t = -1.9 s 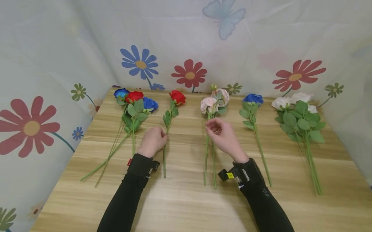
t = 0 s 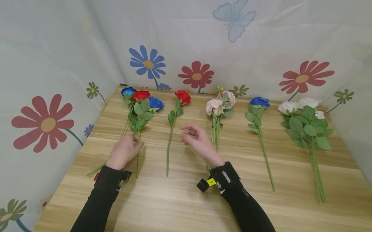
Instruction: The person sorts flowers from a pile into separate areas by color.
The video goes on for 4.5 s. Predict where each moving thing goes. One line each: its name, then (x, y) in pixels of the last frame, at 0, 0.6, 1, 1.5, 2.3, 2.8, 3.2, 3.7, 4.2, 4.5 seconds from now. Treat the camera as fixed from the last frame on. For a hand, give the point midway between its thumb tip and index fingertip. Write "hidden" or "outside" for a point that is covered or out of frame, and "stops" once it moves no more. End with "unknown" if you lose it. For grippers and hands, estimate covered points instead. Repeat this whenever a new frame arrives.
red rose: (139, 120) (141, 120) (142, 118) (149, 109) (173, 117) (172, 119) (172, 120) (174, 121) stops
left hand: (145, 141) (148, 142) (149, 139) (157, 134) (178, 139) (175, 139) (175, 145) (178, 148) (179, 145) (178, 143)
right hand: (186, 132) (182, 135) (188, 135) (203, 133) (214, 133) (214, 132) (214, 133) (214, 133) (213, 134) (211, 136)

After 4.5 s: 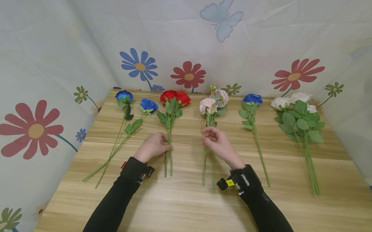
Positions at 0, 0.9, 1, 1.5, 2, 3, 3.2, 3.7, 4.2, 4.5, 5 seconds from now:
two-tone blue rose with thin stem: (123, 122) (123, 122) (123, 122) (123, 122) (123, 122) (124, 123) (124, 123) (127, 125) (136, 122) (148, 112) (177, 107)
left hand: (173, 143) (143, 142) (139, 142) (118, 148) (116, 151) (121, 152) (121, 151) (127, 146) (139, 141) (151, 139) (177, 140)
right hand: (205, 135) (172, 137) (170, 137) (161, 137) (159, 139) (159, 139) (159, 139) (160, 137) (167, 135) (172, 133) (185, 124)

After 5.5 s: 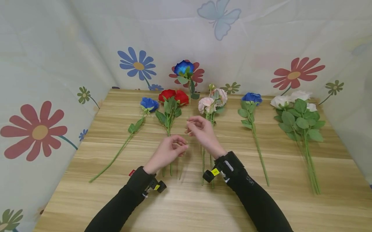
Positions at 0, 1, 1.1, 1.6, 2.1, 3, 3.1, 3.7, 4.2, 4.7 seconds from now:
two-tone blue rose with thin stem: (190, 110) (205, 111) (208, 111) (231, 113) (249, 120) (253, 123) stops
left hand: (191, 145) (197, 145) (196, 143) (191, 137) (190, 137) (191, 139) (191, 139) (190, 139) (188, 139) (180, 138)
right hand: (190, 122) (206, 121) (209, 122) (230, 123) (248, 127) (260, 133) (260, 133) (256, 138) (255, 137) (253, 128)

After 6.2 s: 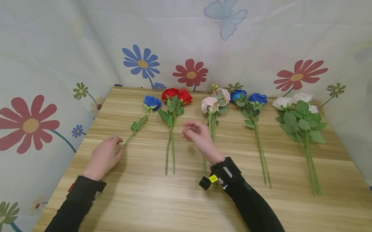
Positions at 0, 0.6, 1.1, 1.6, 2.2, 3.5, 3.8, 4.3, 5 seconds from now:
blue rose with green stem: (135, 131) (135, 131) (134, 130) (138, 132) (140, 125) (194, 115) (197, 114) (201, 112) (230, 115)
left hand: (127, 144) (125, 150) (125, 149) (135, 154) (141, 147) (194, 140) (198, 141) (201, 142) (194, 138)
right hand: (187, 128) (181, 132) (181, 133) (181, 133) (183, 133) (197, 124) (198, 123) (204, 121) (231, 121)

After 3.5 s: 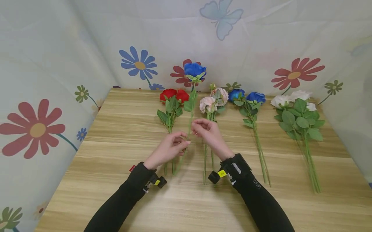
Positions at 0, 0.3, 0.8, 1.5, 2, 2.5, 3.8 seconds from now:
blue rose with green stem: (192, 115) (195, 114) (199, 112) (228, 114) (256, 116) (265, 122) hidden
left hand: (192, 140) (197, 141) (199, 142) (192, 138) (189, 138) (189, 138) unknown
right hand: (195, 124) (197, 123) (202, 121) (229, 121) (257, 121) (266, 126) unknown

